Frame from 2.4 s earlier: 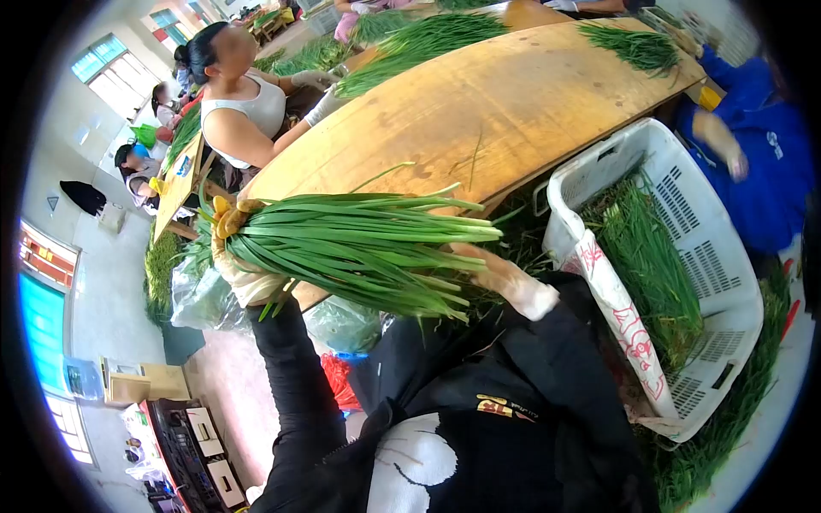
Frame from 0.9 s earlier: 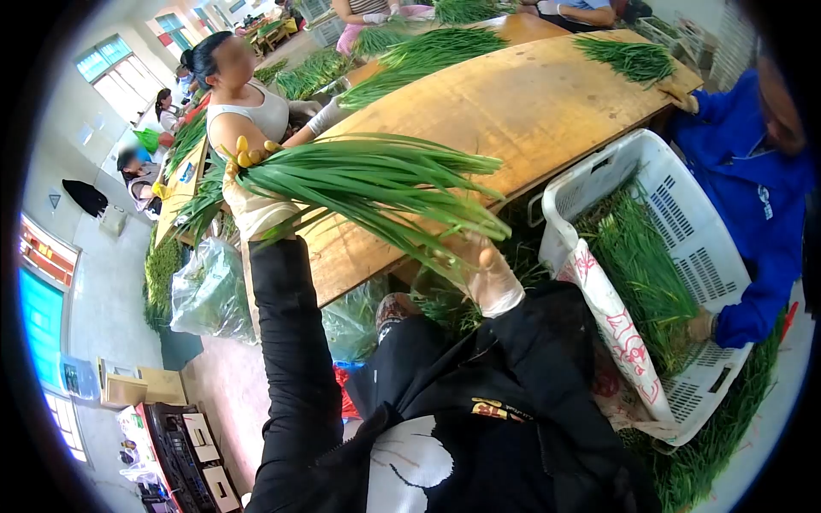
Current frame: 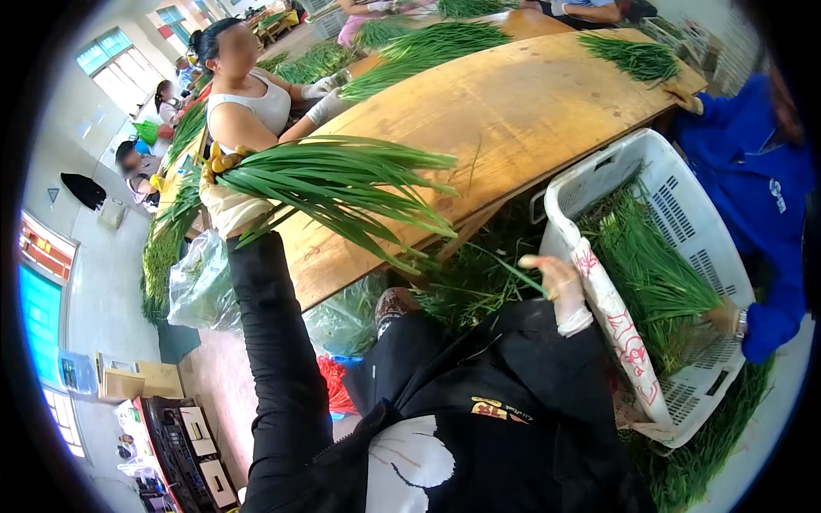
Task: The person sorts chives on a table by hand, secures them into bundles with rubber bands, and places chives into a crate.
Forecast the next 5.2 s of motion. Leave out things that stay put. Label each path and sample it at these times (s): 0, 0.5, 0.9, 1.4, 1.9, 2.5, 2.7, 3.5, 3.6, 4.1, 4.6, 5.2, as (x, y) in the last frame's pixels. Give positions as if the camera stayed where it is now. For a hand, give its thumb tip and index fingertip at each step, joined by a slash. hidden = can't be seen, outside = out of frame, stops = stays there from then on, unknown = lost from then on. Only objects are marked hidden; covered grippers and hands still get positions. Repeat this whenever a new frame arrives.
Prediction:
large bunch of green chives: (327, 183) (326, 185) (339, 182) (350, 209) (332, 240) (337, 264) (321, 281) (311, 302) (304, 308) (326, 306) (321, 299) (301, 315)
left hand: (204, 166)/(217, 163) (197, 164)/(208, 158) (193, 166)/(209, 148) (205, 179)/(215, 172) (205, 219)/(206, 216) (203, 237)/(209, 239) (189, 247)/(193, 264) (181, 277)/(188, 296) (176, 281)/(181, 299) (198, 264)/(202, 277) (202, 266)/(206, 275) (196, 280)/(202, 308)
right hand: (539, 267)/(525, 256) (493, 281)/(496, 282) (428, 288)/(415, 271) (487, 237)/(451, 216) (515, 295)/(515, 275) (459, 300)/(450, 295) (514, 311)/(509, 307) (514, 274)/(514, 276) (528, 286)/(532, 278) (435, 297)/(433, 298) (452, 306)/(439, 282) (409, 143)/(405, 138)

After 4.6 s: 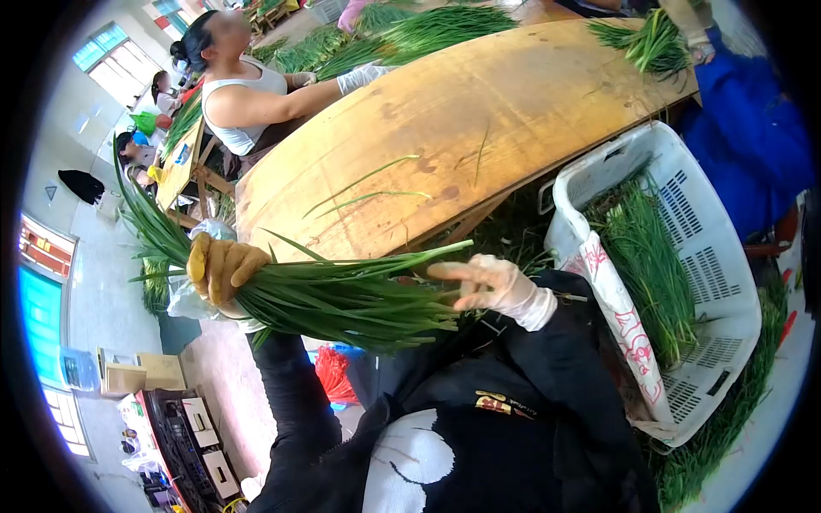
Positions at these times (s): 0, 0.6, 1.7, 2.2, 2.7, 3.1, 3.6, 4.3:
large bunch of green chives: (321, 299) (299, 316) (247, 256) outside (607, 220) (611, 238) (583, 263) (588, 259)
left hand: (192, 268)/(198, 278) (187, 283)/(196, 312) (146, 223)/(150, 216) (549, 111)/(409, 18) (449, 303)/(455, 292) (449, 284)/(473, 246) (496, 320)/(497, 321) (458, 297)/(478, 281)
right hand: (458, 303)/(445, 277) (415, 130)/(410, 124) (440, 245)/(425, 242) (458, 126)/(476, 60) (674, 175)/(651, 145) (675, 197)/(656, 174) (610, 218)/(592, 199) (633, 218)/(622, 199)

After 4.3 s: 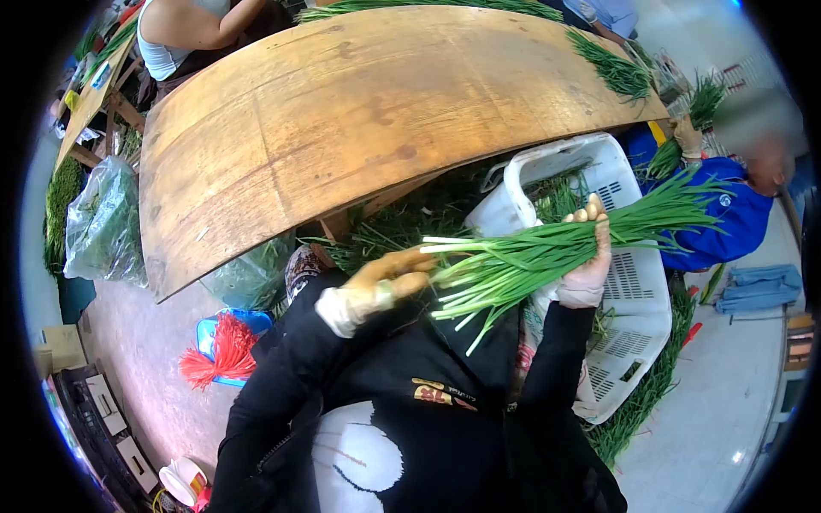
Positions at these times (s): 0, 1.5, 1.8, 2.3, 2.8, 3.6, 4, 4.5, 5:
large bunch of green chives: (552, 250) (590, 265) (561, 269) (546, 258) (566, 258) (545, 257) (558, 273) (592, 288) (586, 288)
left hand: (419, 274)/(431, 256) (351, 268)/(355, 252) (470, 293)/(491, 249) (477, 275)/(481, 252) (404, 267)/(412, 257) (454, 268)/(461, 257) (425, 304)/(429, 300) (463, 301)/(471, 244) (530, 329)/(547, 305)
right hand: (605, 222)/(595, 201) (654, 248)/(645, 224) (626, 234)/(618, 215) (593, 223)/(584, 202) (622, 231)/(616, 211) (594, 226)/(584, 206) (620, 241)/(610, 220) (651, 262)/(653, 238) (649, 250)/(651, 244)

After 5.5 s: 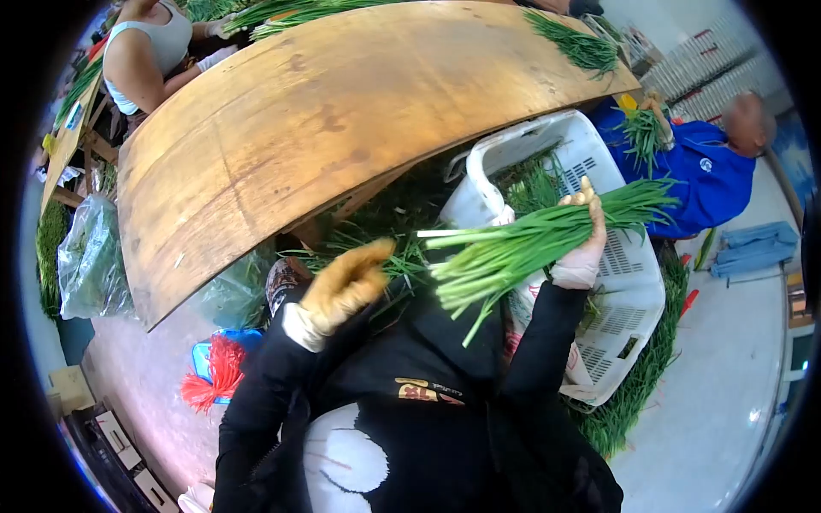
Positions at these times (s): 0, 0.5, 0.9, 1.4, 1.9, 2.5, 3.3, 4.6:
large bunch of green chives: (539, 240) (515, 236) (505, 241) (522, 227) (505, 248) (487, 262) (548, 246) (302, 72)
left hand: (373, 294)/(377, 255) (416, 288)/(424, 251) (414, 278)/(423, 259) (324, 279)/(333, 276) (412, 284)/(417, 270) (394, 276)/(397, 273) (337, 311)/(347, 295) (293, 344)/(269, 337)
right hand: (601, 202)/(589, 181) (581, 189)/(565, 163) (570, 198)/(557, 171) (595, 193)/(584, 172) (577, 202)/(563, 172) (570, 213)/(553, 186) (618, 188)/(601, 164) (467, 134)/(464, 129)

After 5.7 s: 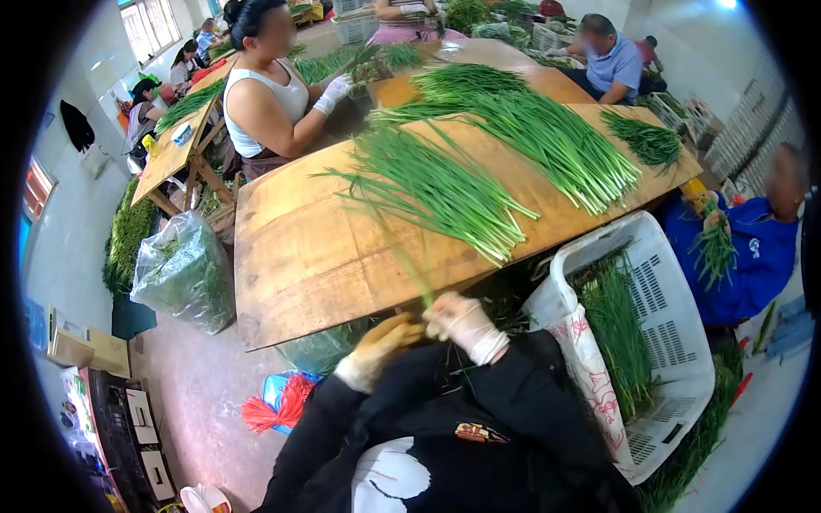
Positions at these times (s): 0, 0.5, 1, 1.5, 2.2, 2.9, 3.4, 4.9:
small bunch of green chives: (404, 260) (348, 254) (378, 264) (370, 267) (377, 267) (382, 265) (397, 269) (380, 256)
left hand: (397, 328)/(409, 320) (375, 289)/(400, 298) (383, 309)/(406, 309) (404, 320)/(417, 313) (410, 313)/(423, 307) (412, 301)/(426, 296) (434, 324)/(434, 315) (415, 311)/(426, 304)
right hand: (430, 312)/(434, 315) (494, 221)/(499, 218) (463, 296)/(462, 292) (456, 298)/(464, 287) (467, 281)/(464, 296) (433, 335)/(433, 346) (428, 307)/(442, 312) (419, 336)/(428, 344)

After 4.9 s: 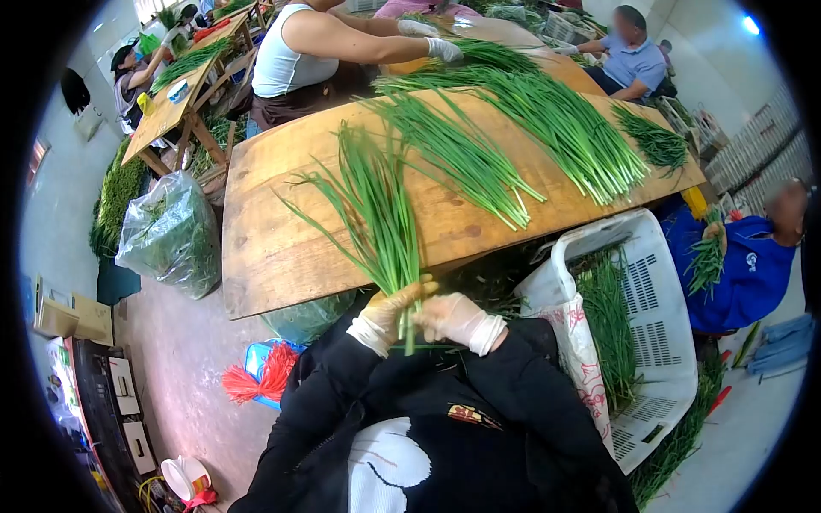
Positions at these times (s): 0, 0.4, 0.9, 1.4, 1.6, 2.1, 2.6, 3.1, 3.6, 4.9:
small bunch of green chives: (381, 224) (360, 209) (371, 224) (360, 222) (341, 222) (350, 233) (356, 239) (327, 230) (347, 225) (369, 216)
left hand: (415, 286)/(426, 279) (394, 248)/(407, 242) (400, 272)/(413, 276) (387, 271)/(398, 285) (387, 274)/(398, 276) (398, 280)/(409, 274) (410, 294)/(413, 281) (372, 278)/(387, 267) (394, 274)/(392, 267) (404, 272)/(417, 251)
right hand: (417, 312)/(425, 322) (450, 345)/(467, 345) (468, 237)/(475, 224) (421, 243)/(456, 238) (428, 256)/(442, 252) (429, 281)/(426, 284) (411, 329)/(431, 318) (431, 285)/(428, 303) (412, 305)/(421, 312) (492, 248)/(479, 260)

